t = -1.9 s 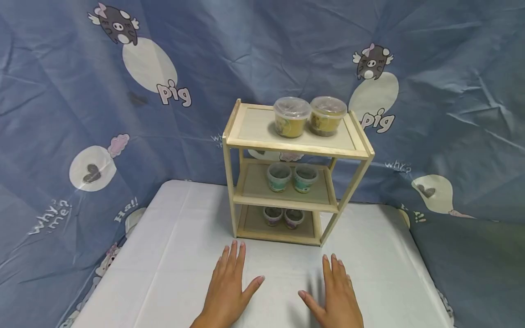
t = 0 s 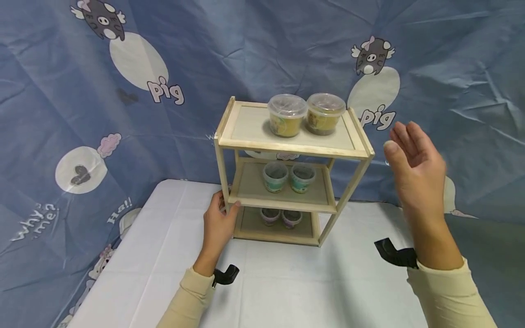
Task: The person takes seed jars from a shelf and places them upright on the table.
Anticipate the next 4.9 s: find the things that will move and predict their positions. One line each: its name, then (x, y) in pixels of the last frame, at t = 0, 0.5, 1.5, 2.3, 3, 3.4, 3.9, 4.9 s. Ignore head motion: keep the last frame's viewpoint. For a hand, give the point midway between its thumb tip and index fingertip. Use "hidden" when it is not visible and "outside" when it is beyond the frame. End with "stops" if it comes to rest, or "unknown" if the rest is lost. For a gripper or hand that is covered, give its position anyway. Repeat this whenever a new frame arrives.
yellow-labelled seed jar with clear lid: (325, 114) (325, 114) (324, 113) (349, 108) (404, 152) (407, 201) (373, 260) (364, 290)
right hand: (391, 133) (350, 102) (318, 110) (341, 108) (399, 155) (404, 202) (372, 258) (361, 292)

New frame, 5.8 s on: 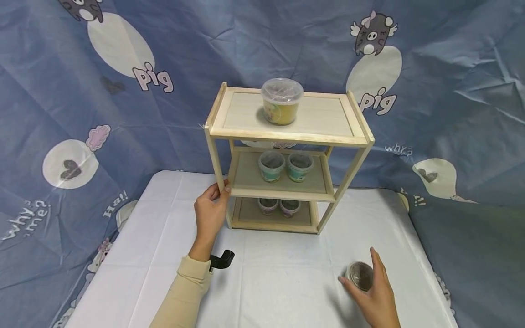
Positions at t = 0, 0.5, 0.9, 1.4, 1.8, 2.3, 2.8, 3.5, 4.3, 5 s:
yellow-labelled seed jar with clear lid: (281, 101) (281, 101) (281, 101) (281, 101) (281, 101) (281, 101) (281, 101) (281, 100) (296, 97) (345, 119)
right hand: (352, 261) (343, 248) (337, 236) (339, 203) (338, 177) (336, 135) (305, 100) (275, 88) (290, 89) (343, 116)

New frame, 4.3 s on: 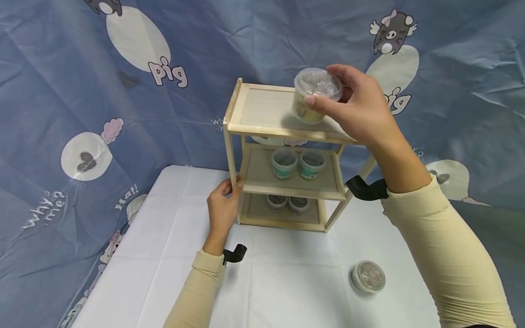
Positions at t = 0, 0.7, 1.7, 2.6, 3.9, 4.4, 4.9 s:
yellow-labelled seed jar with clear lid: (315, 95) (366, 119) (378, 187) (356, 238) (342, 271) stops
right hand: (311, 87) (366, 115) (377, 188) (350, 235) (334, 270) stops

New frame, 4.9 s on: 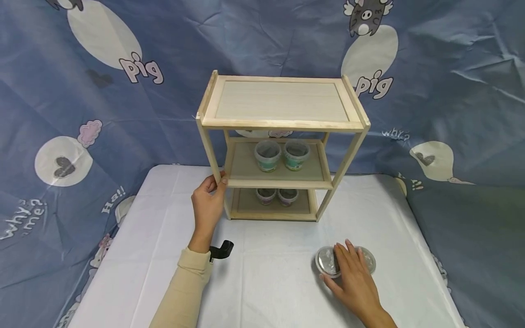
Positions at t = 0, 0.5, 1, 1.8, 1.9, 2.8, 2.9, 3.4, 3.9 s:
right hand: (323, 261) (320, 248) (323, 223) (303, 175) (300, 169) (291, 153) stops

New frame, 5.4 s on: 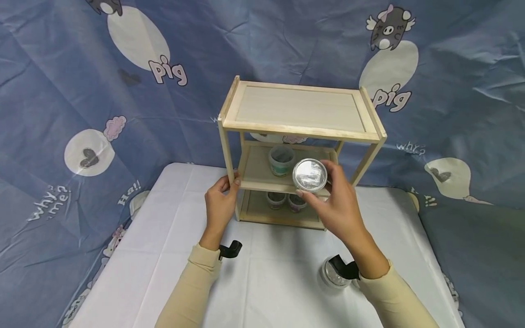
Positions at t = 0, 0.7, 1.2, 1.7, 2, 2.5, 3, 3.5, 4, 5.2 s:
green-labelled seed jar with clear lid: (310, 176) (307, 207) (305, 233) (310, 250) (307, 259) (304, 265) (301, 270) stops
right hand: (303, 179) (301, 210) (297, 234) (301, 250) (298, 256) (295, 264) (294, 269) (297, 270) (299, 272) (300, 209)

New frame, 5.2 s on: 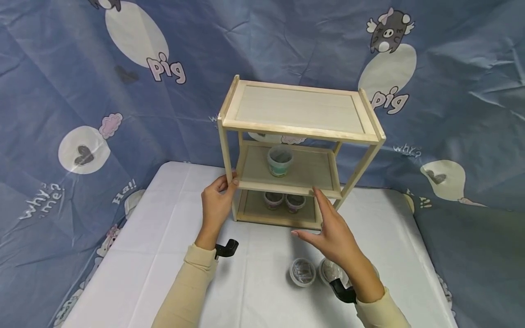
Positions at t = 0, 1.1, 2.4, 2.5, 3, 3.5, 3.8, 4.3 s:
green-labelled seed jar with clear lid: (281, 160) (281, 160) (285, 164) (285, 168) (281, 218) (277, 258) (276, 260) (275, 266)
right hand: (298, 209) (279, 158) (278, 164) (278, 170) (275, 218) (270, 258) (270, 259) (270, 265)

